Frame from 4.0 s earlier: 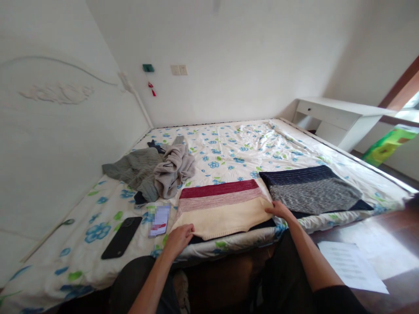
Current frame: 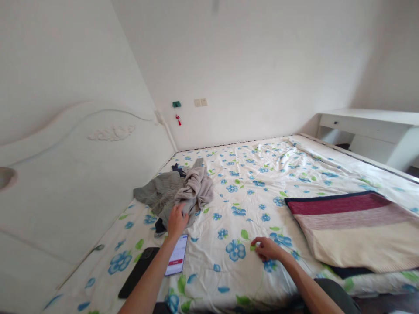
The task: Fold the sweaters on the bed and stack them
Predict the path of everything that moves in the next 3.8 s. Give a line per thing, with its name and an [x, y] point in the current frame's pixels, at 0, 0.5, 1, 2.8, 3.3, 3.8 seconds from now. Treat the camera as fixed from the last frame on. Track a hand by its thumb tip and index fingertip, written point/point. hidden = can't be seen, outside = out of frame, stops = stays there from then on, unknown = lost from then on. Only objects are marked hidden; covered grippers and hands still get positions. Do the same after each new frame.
taupe ribbed sweater: [194, 191] [197, 186] [236, 238] [238, 242] [234, 255] [224, 245]
left hand: [186, 213]/[186, 205] [205, 201]/[199, 205] [273, 270]/[279, 261] [206, 201]/[200, 203] [204, 225]/[206, 208] [184, 202]/[192, 205]
right hand: [258, 253]/[251, 249] [254, 248]/[251, 246] [255, 232]/[254, 236] [286, 209]/[286, 203] [273, 226]/[270, 228] [279, 239]/[277, 231]

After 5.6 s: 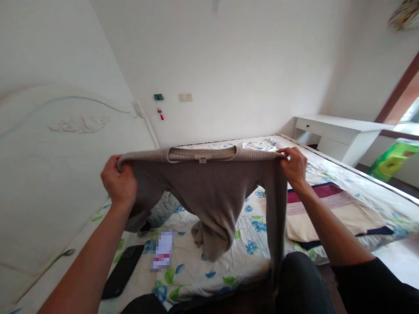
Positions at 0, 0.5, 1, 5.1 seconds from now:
taupe ribbed sweater: [209, 194] [216, 206] [222, 216] [231, 232]

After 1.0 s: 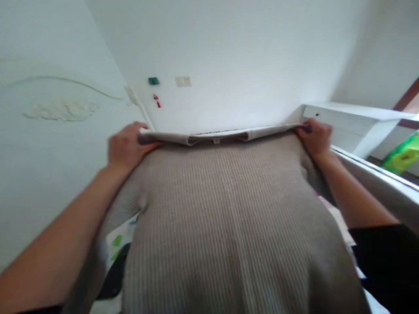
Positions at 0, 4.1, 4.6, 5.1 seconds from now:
taupe ribbed sweater: [226, 222] [234, 230] [235, 234] [230, 237]
left hand: [153, 142]/[138, 136] [187, 243]/[185, 239] [193, 225]/[192, 223] [182, 229]/[188, 221]
right hand: [301, 132]/[303, 129] [332, 201]/[334, 203] [301, 155]/[299, 150] [246, 220]/[239, 216]

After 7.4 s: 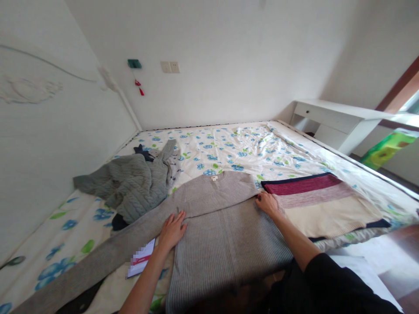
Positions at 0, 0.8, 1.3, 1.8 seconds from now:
left hand: [183, 224]/[185, 213] [156, 231]/[157, 223] unknown
right hand: [258, 199]/[258, 198] [252, 203]/[252, 192] [248, 210]/[244, 200] [252, 209]/[248, 202]

